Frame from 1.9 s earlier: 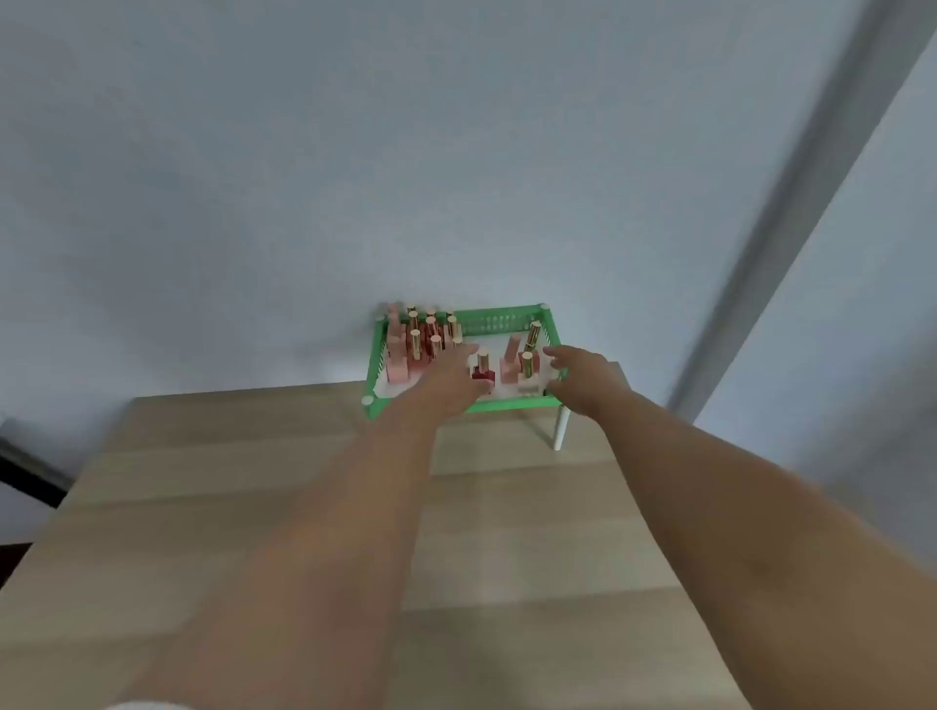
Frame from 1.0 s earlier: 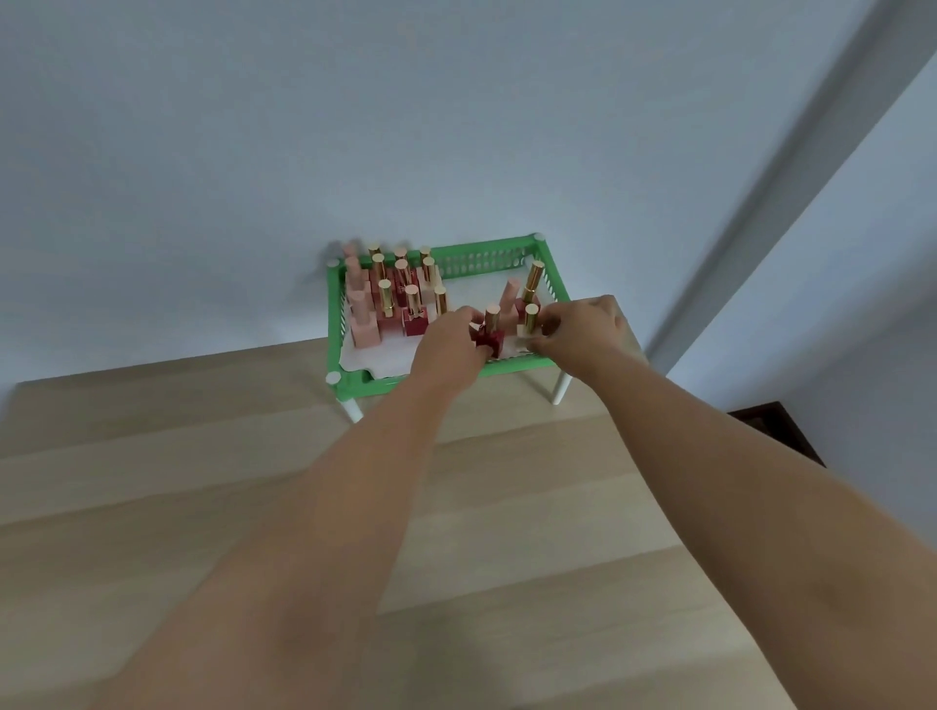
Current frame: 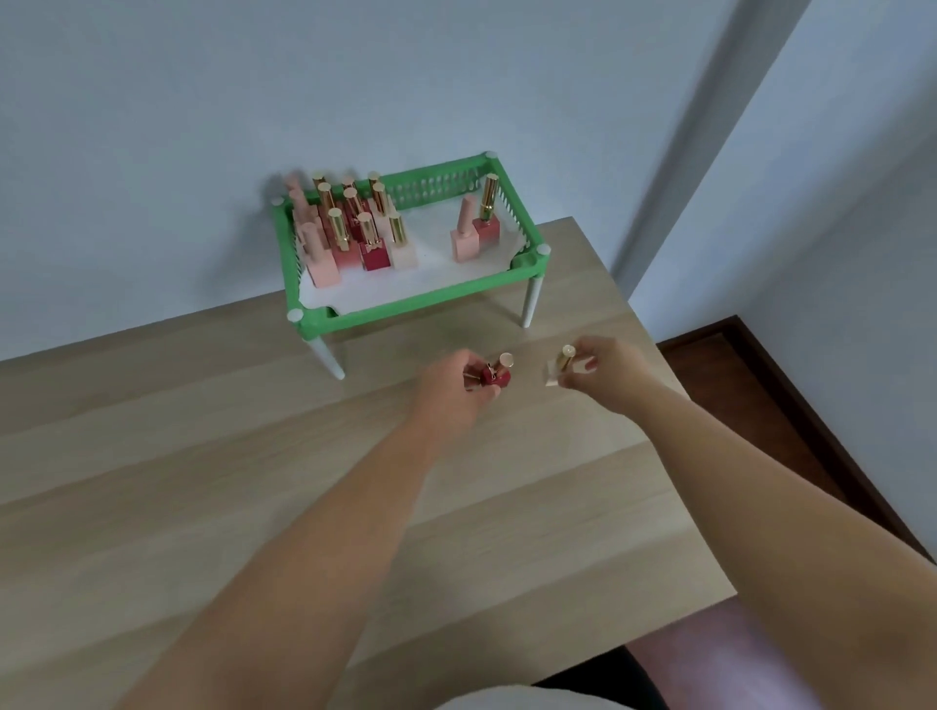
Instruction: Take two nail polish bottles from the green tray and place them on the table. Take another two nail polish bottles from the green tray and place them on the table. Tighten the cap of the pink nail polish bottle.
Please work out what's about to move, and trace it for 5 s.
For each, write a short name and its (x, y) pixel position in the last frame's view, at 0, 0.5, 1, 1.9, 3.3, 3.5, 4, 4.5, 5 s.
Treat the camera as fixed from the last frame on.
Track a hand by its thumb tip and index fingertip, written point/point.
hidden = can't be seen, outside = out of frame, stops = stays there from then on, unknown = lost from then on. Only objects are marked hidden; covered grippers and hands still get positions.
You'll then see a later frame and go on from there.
dark red nail polish bottle: (498, 373) (505, 397) stops
beige nail polish bottle: (558, 367) (544, 389) stops
pink nail polish bottle: (466, 236) (466, 236) (466, 236) (464, 231) (472, 434) (443, 444) (400, 439) (400, 433) (390, 475)
red nail polish bottle with gold cap: (486, 221) (486, 221) (486, 221) (487, 216) (560, 410) (509, 419) (453, 422) (443, 416) (440, 406)
left hand: (497, 393)/(489, 376) (503, 415)/(497, 398) (500, 420)/(500, 393) (471, 236)/(465, 243) (475, 444)/(479, 436) (444, 457)/(445, 442) (398, 456)/(399, 438) (402, 452)/(405, 435) (397, 482)/(396, 467)
right hand: (559, 377)/(560, 361) (546, 396)/(548, 380) (549, 402)/(538, 363) (495, 222)/(487, 210) (559, 426)/(554, 401) (512, 436)/(505, 419) (465, 429)/(455, 429) (454, 427)/(458, 368) (390, 453)/(386, 439)

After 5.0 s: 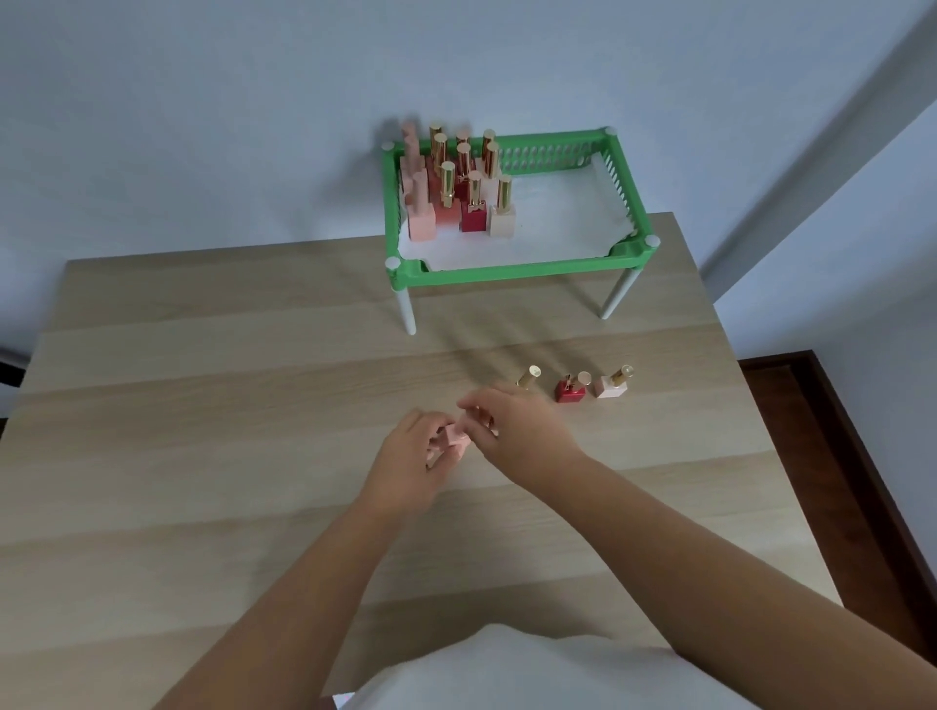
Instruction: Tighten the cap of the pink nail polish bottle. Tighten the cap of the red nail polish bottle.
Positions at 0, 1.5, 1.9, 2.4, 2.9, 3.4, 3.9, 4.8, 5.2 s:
pink nail polish bottle: (452, 436) (456, 458) (455, 450) (450, 453) (440, 454) (429, 450) (437, 414) (434, 403) (448, 410)
red nail polish bottle with gold cap: (527, 379) (527, 379) (527, 379) (527, 379) (527, 379) (527, 379) (527, 379) (527, 379) (494, 426)
left hand: (459, 444)/(460, 429) (473, 457)/(467, 418) (472, 451)/(467, 417) (468, 452)/(462, 418) (460, 453)/(456, 420) (450, 448)/(452, 414) (452, 418)/(449, 397) (444, 417)/(440, 400) (473, 460)/(446, 434)
right hand: (463, 416)/(459, 401) (505, 420)/(501, 391) (511, 425)/(506, 407) (507, 438)/(493, 418) (493, 452)/(481, 422) (489, 437)/(475, 425) (491, 416)/(478, 374) (523, 384)/(509, 366) (528, 408)/(505, 390)

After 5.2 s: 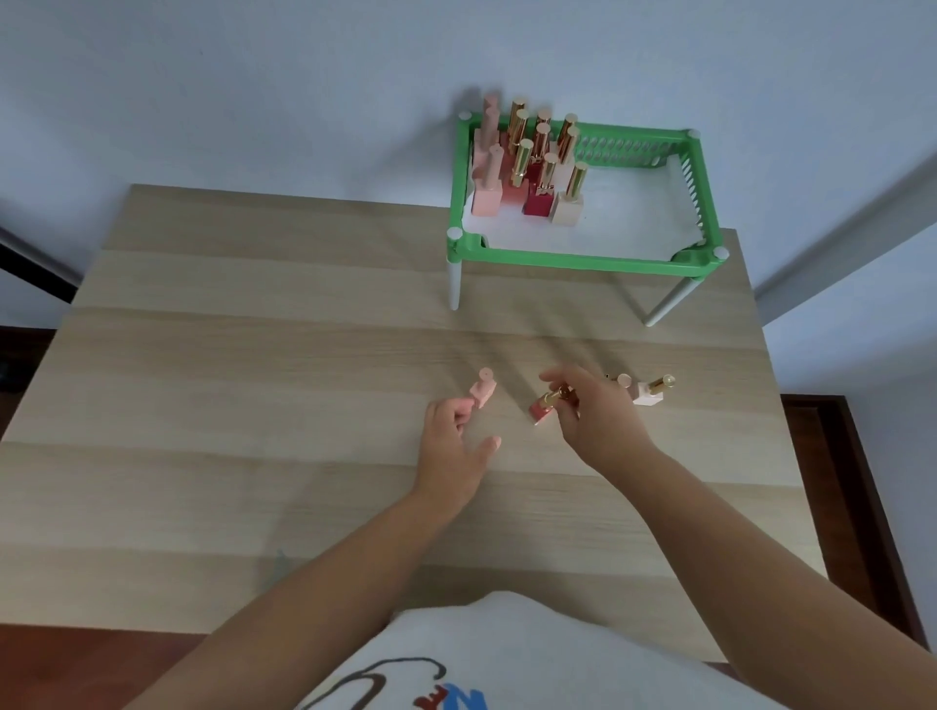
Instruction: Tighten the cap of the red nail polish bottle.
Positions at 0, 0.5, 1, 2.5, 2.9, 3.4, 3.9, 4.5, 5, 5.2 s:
red nail polish bottle with gold cap: (543, 407) (525, 444) (509, 444) (521, 433) (525, 433) (518, 433) (517, 432) (524, 435) stops
left hand: (497, 442)/(475, 412) (523, 451)/(519, 429) (513, 442)/(518, 423) (519, 438)/(524, 413) (521, 437)/(525, 415) (523, 438)/(528, 414) (521, 439)/(526, 415) (525, 440)/(530, 416) (529, 444)/(529, 420) (518, 441)/(507, 415)
right hand: (563, 400)/(543, 378) (538, 430)/(537, 416) (557, 435)/(553, 423) (561, 432)/(550, 416) (564, 413)/(559, 413) (560, 429)/(555, 420) (558, 444)/(551, 423) (566, 433)/(563, 431) (560, 427)/(559, 421) (546, 433)/(546, 420)

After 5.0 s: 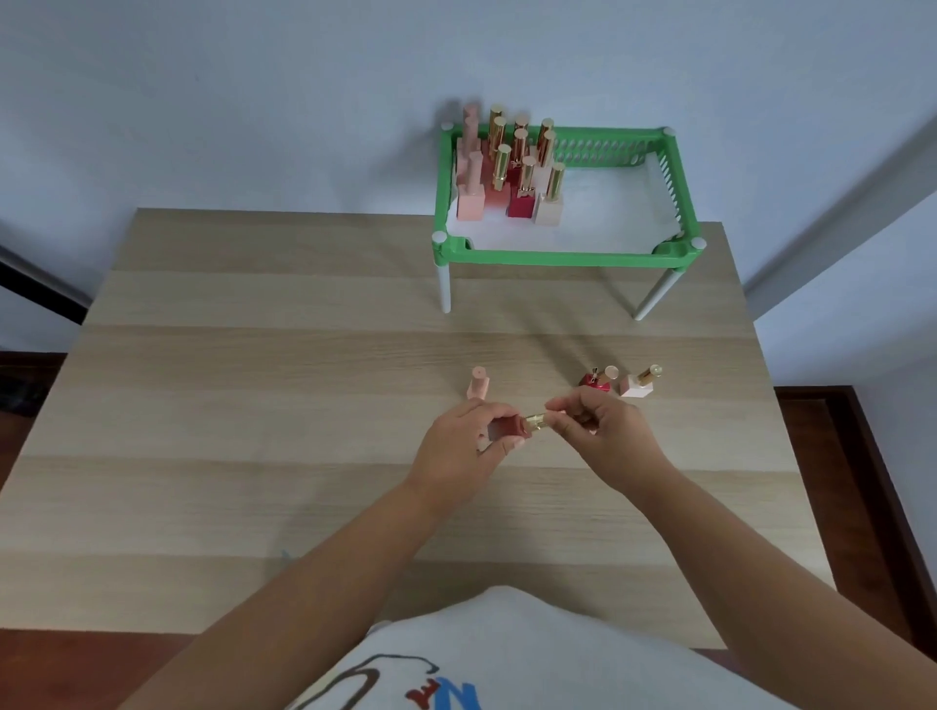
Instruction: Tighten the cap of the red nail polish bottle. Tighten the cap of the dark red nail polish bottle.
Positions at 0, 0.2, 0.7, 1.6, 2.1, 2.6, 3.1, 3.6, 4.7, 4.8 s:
dark red nail polish bottle: (597, 381) (597, 381) (597, 381) (597, 381) (596, 380) (570, 419) (547, 441) (522, 435) (525, 422) (524, 422)
red nail polish bottle with gold cap: (514, 426) (516, 427) (530, 387) (514, 381) stops
left hand: (519, 437)/(518, 414) (509, 435)/(499, 411) (488, 402)/(477, 387) (468, 408)/(444, 369) (518, 451)/(519, 433) (543, 445)/(536, 405) (544, 453)/(543, 435) (523, 447)/(524, 423) (524, 436)/(527, 408) (522, 433)/(525, 405)
right hand: (548, 419)/(546, 413) (535, 426)/(534, 413) (531, 381)/(528, 370) (550, 365)/(549, 338) (601, 378)/(597, 369) (577, 414)/(573, 404) (579, 443)/(569, 430) (558, 428)/(554, 422) (569, 393)/(567, 401) (561, 421)/(559, 399)

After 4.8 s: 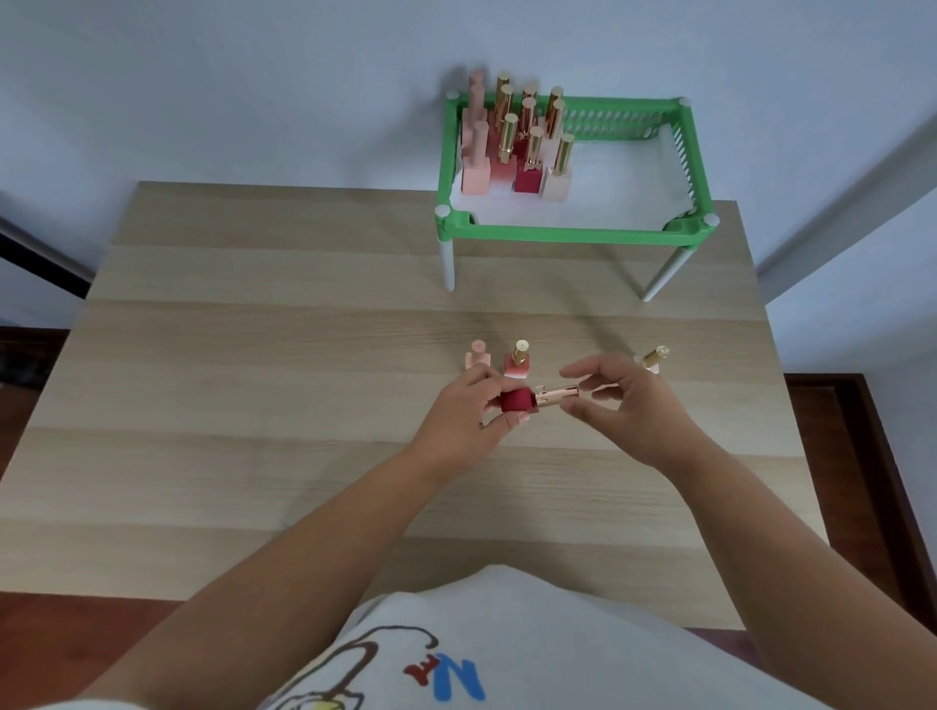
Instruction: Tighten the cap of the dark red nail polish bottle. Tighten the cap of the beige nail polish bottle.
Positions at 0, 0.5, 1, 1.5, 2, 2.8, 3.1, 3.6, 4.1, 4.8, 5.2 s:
dark red nail polish bottle: (526, 400) (524, 396) (524, 394) (523, 397) (561, 378) (552, 365) stops
beige nail polish bottle: (650, 360) (650, 360) (650, 360) (650, 360) (650, 360) (650, 360) (650, 360) (604, 397) (565, 426) (554, 435) (548, 432)
left hand: (524, 412)/(528, 384) (526, 409)/(528, 382) (527, 406)/(528, 380) (525, 408)/(524, 383) (525, 442)/(519, 411) (508, 461)/(517, 419) (518, 458)/(529, 421) (556, 456)/(559, 415) (565, 442)/(561, 420) (555, 449)/(555, 423) (549, 443)/(549, 417)
right hand: (564, 400)/(562, 378) (559, 385)/(557, 379) (560, 389)/(553, 381) (559, 384)/(552, 386) (576, 356)/(570, 362) (557, 329)/(565, 323) (644, 352)/(646, 335) (612, 394)/(608, 380) (593, 424)/(590, 401) (591, 429)/(594, 403) (583, 442)/(585, 416)

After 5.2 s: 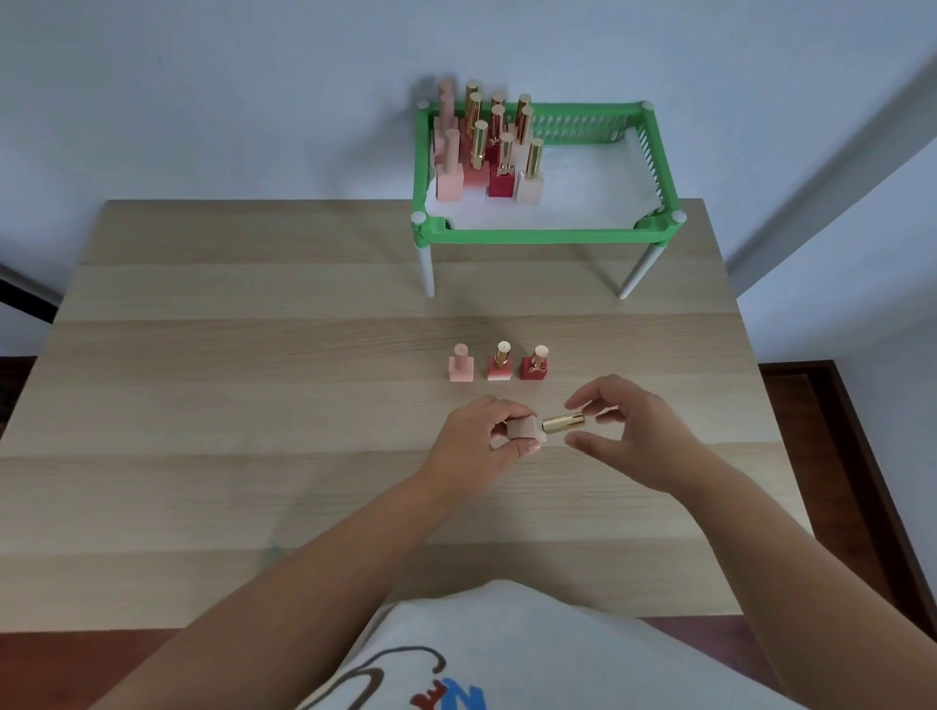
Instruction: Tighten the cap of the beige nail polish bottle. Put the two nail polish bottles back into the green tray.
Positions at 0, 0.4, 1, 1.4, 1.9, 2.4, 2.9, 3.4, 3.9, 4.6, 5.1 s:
beige nail polish bottle: (531, 427) (530, 424) (528, 419) (527, 416) (531, 417) (530, 417) (527, 417) (531, 423) (582, 380) (572, 366) hidden
left hand: (535, 442)/(534, 415) (537, 438)/(536, 411) (533, 435)/(534, 407) (531, 430)/(531, 402) (534, 429)/(533, 401) (533, 431)/(535, 403) (531, 429)/(531, 401) (531, 435)/(532, 412) (478, 388)/(477, 374) (464, 360)/(460, 342) (462, 367)/(468, 356)
right hand: (568, 438)/(568, 412) (567, 416)/(574, 419) (558, 420)/(558, 407) (560, 424)/(551, 411) (561, 431)/(552, 411) (556, 440)/(551, 406) (554, 432)/(550, 404) (559, 426)/(551, 417) (583, 372)/(581, 362) (570, 365)/(573, 331) (505, 353)/(498, 340)

